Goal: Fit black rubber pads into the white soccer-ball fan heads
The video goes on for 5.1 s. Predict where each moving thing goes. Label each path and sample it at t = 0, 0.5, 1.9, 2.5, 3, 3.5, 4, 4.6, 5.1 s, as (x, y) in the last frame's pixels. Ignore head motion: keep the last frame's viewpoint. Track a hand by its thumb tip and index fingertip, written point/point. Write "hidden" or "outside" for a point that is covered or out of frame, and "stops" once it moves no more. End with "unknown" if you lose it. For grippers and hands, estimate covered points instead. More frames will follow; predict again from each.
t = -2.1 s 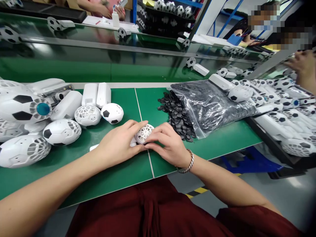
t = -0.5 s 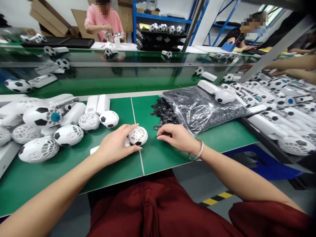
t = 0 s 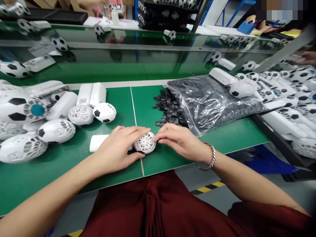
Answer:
white soccer-ball handheld fan: (132, 143) (135, 122) (135, 125) (138, 123) (139, 122) (140, 123) (141, 126) (141, 122) (141, 120)
black rubber pad: (157, 141) (169, 140) (140, 140) (129, 136) (128, 136) (129, 136) hidden hidden hidden
black rubber pad: hidden hidden hidden (154, 129) (138, 138) (139, 135) (138, 136) (128, 130) (128, 130)
left hand: (147, 156)/(152, 133) (141, 141)/(155, 126) (145, 144)/(150, 122) (138, 140)/(149, 125) (145, 142)/(146, 123) (141, 139)/(146, 123) (136, 139)/(145, 122) (128, 133)/(138, 116) (130, 132)/(137, 116)
right hand: (161, 140)/(154, 141) (170, 141)/(166, 143) (160, 124)/(159, 122) (156, 130)/(152, 130) (141, 137)/(139, 138) (140, 137)/(143, 131) (154, 106)/(153, 105) (154, 104)/(152, 105) (140, 125)/(138, 124)

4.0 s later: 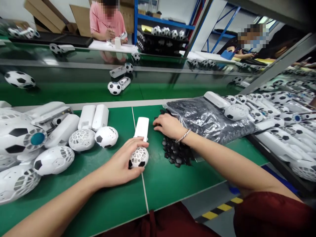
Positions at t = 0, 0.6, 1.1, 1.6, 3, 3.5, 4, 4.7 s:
white soccer-ball handheld fan: (140, 144) (140, 139) (141, 137) (145, 138) (142, 89) stops
white soccer-ball handheld fan: hidden hidden hidden hidden outside hidden hidden (150, 168)
black rubber pad: (142, 164) (132, 157) (132, 157) hidden hidden hidden hidden hidden
left hand: (140, 167)/(149, 148) (131, 160)/(141, 142) (133, 159)/(141, 141) (139, 154)/(140, 145) (9, 76)/(4, 72) unknown
right hand: (155, 127)/(155, 125) (157, 126)/(155, 127) (144, 151)/(142, 150) (139, 152)/(143, 146) (137, 95)/(136, 86) (166, 132)/(161, 127) (167, 133)/(167, 133) (171, 137)/(167, 135)

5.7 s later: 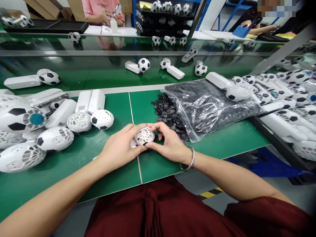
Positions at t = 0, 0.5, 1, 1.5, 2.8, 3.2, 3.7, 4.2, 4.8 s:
white soccer-ball handheld fan: (135, 140) (137, 139) (144, 136) (140, 133) (140, 133) (140, 132) (137, 127) (138, 128) (140, 126)
black rubber pad: (146, 144) (146, 148) (147, 150) (142, 145) (140, 146) (138, 145) hidden hidden hidden
black rubber pad: hidden hidden (169, 140) (154, 151) (151, 150) (151, 150) (141, 146) (135, 147) hidden
left hand: (146, 145)/(147, 127) (138, 142)/(154, 129) (141, 140)/(162, 133) (153, 157)/(155, 128) (154, 153)/(154, 131) (153, 152)/(154, 132) (144, 150)/(149, 130) (141, 150)/(151, 132) (146, 148)/(151, 135)
right hand: (147, 144)/(151, 132) (168, 142)/(165, 141) (169, 140)/(169, 140) (158, 151)/(153, 154) (153, 151)/(152, 132) (156, 144)/(154, 132) (160, 139)/(158, 139) (150, 147)/(147, 148) (152, 135)/(155, 133)

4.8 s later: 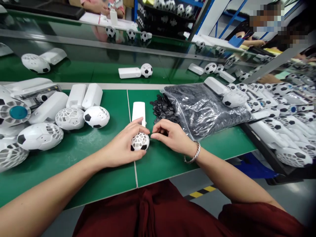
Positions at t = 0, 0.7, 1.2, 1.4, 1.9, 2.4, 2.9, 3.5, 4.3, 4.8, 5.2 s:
white soccer-ball handheld fan: (140, 128) (128, 134) (129, 128) (127, 126) (131, 121) (132, 119) (144, 53) (155, 53) (186, 68) stops
white soccer-ball handheld fan: (43, 61) (43, 61) (43, 61) (43, 61) (43, 61) (43, 61) (43, 61) (128, 62) (142, 148) (134, 148) (130, 146)
black rubber pad: (144, 147) (134, 150) (130, 143) hidden hidden hidden hidden hidden hidden hidden hidden
left hand: (144, 151)/(151, 138) (130, 155)/(145, 136) (132, 147)/(140, 127) (140, 141)/(139, 127) (138, 140)/(137, 128) (136, 139)/(136, 130) (131, 73)/(126, 60) (129, 73)/(128, 66) (126, 162)/(152, 147) (139, 154)/(133, 146) (137, 147)/(141, 124)
right hand: (151, 137)/(154, 136) (156, 133)/(153, 134) (144, 136)/(139, 137) (141, 135)/(137, 134) (137, 137)/(137, 136) (135, 140)/(136, 129) (144, 95)/(142, 82) (148, 71)/(152, 61) (151, 122)/(151, 122) (153, 123)/(151, 123) (152, 142)/(147, 141)

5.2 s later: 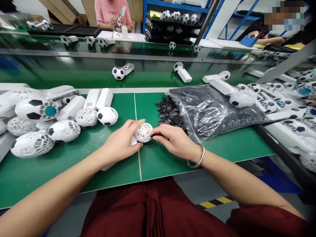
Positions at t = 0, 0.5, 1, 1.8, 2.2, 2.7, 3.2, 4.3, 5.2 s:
white soccer-ball handheld fan: (134, 140) (134, 138) (138, 140) (144, 133) (143, 132) (142, 131) (145, 134) (141, 124) (137, 122)
black rubber pad: (154, 136) (146, 140) (148, 144) (144, 143) (143, 143) (142, 143) hidden hidden hidden
black rubber pad: hidden hidden hidden hidden (155, 149) (154, 148) (153, 153) (130, 140) hidden
left hand: (141, 142)/(146, 121) (147, 142)/(145, 122) (145, 146)/(148, 126) (138, 137)/(158, 131) (155, 156)/(158, 129) (156, 152)/(156, 131) (156, 158)/(159, 135) (140, 145)/(147, 129) (134, 142)/(143, 128)
right hand: (155, 137)/(150, 136) (149, 141)/(151, 142) (165, 128)/(165, 128) (169, 135)/(163, 134) (160, 150)/(159, 150) (155, 149)/(158, 143) (168, 134)/(168, 132) (167, 126)/(162, 125) (151, 128)/(150, 127)

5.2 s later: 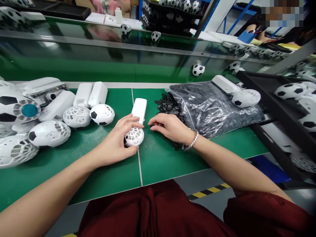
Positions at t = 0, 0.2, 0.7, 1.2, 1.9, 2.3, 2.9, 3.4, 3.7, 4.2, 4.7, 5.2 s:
black rubber pad: (150, 126) (145, 140) (137, 143) (140, 142) (140, 142) (136, 142) (130, 141) (130, 141) hidden hidden hidden hidden
left hand: (134, 145)/(143, 129) (135, 145)/(144, 128) (141, 146)/(145, 128) (144, 146)/(145, 128) (144, 145)/(144, 126) (139, 147)/(146, 128) (133, 145)/(143, 124) (134, 144)/(143, 125) (143, 140)/(141, 127) (140, 140)/(139, 126) (139, 141)/(138, 127) (137, 137)/(129, 111)
right hand: (151, 128)/(150, 127) (147, 140)/(145, 140) (139, 144)/(143, 142) (141, 144)/(147, 139) (169, 134)/(168, 134) (165, 137)/(163, 137) (147, 135)/(144, 136) (146, 136)/(144, 138) (142, 135)/(143, 135) (140, 137)/(144, 134) (137, 136)/(142, 132) (147, 129)/(138, 117)

